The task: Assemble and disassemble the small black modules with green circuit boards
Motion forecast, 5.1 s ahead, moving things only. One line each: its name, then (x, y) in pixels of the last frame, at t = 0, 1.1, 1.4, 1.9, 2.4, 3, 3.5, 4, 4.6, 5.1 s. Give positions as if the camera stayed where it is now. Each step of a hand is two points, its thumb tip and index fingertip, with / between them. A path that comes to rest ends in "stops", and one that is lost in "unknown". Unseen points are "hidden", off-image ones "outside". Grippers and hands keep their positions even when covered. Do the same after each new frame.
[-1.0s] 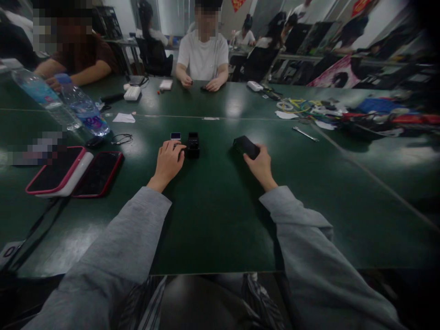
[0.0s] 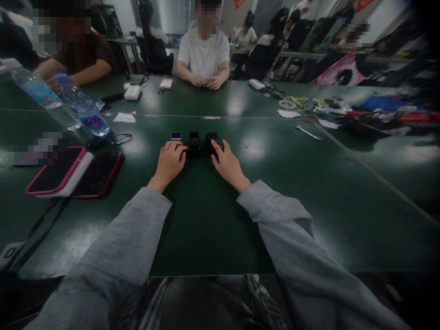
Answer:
black module case: (214, 143) (237, 142) (235, 142) (239, 143) (239, 143) (236, 142) (235, 143) (234, 143) (238, 147) (271, 161)
right hand: (214, 156)/(212, 141) (237, 151)/(240, 138) (234, 147)/(235, 136) (219, 153)/(214, 146) (218, 155)/(212, 142) (233, 145)/(233, 135) (248, 142)/(243, 141) (240, 142)/(241, 141) (239, 150)/(244, 142) unknown

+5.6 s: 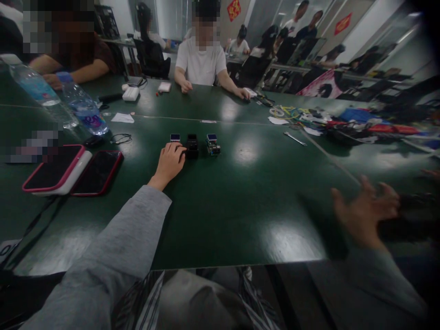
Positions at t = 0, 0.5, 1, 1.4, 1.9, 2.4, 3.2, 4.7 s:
black module case: (305, 181) (366, 208) (366, 208) (366, 208) (366, 208) (366, 208) (366, 208) (333, 190)
green circuit board with small screen: (213, 145) (213, 142) (217, 149) (221, 149) (221, 149) (226, 148) hidden (335, 186)
left hand: (183, 155)/(187, 151) (184, 154)/(186, 150) (184, 155)/(186, 150) (184, 154)/(186, 150) (183, 154)/(186, 149) (183, 154)/(186, 149) (176, 147)/(179, 145) (174, 146)/(177, 144)

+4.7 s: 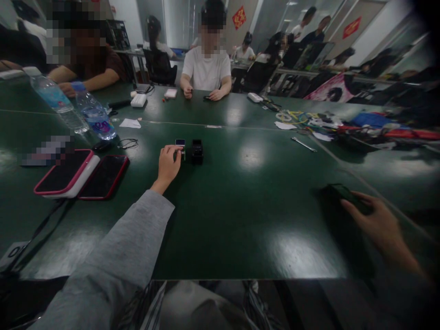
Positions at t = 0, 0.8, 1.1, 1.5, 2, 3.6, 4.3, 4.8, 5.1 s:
black module case: (347, 201) (198, 190) stops
green circuit board with small screen: (349, 196) (198, 187) stops
black module case: (197, 151) (197, 151) (200, 153) (210, 155) (211, 154) hidden (374, 219) stops
green circuit board with small screen: (180, 148) (181, 150) (186, 151) (189, 151) (189, 151) (191, 154) (205, 159) (211, 157) (213, 159)
left hand: (179, 152)/(182, 149) (177, 152)/(179, 151) (183, 154)/(184, 154) (186, 155)/(188, 154) (186, 155)/(188, 154) (187, 157)/(190, 156) (193, 161)/(195, 160) stops
right hand: (331, 196)/(333, 187) (206, 165)/(204, 153) (202, 167)/(206, 158) (215, 156)/(220, 154) (212, 158)/(217, 151) unknown

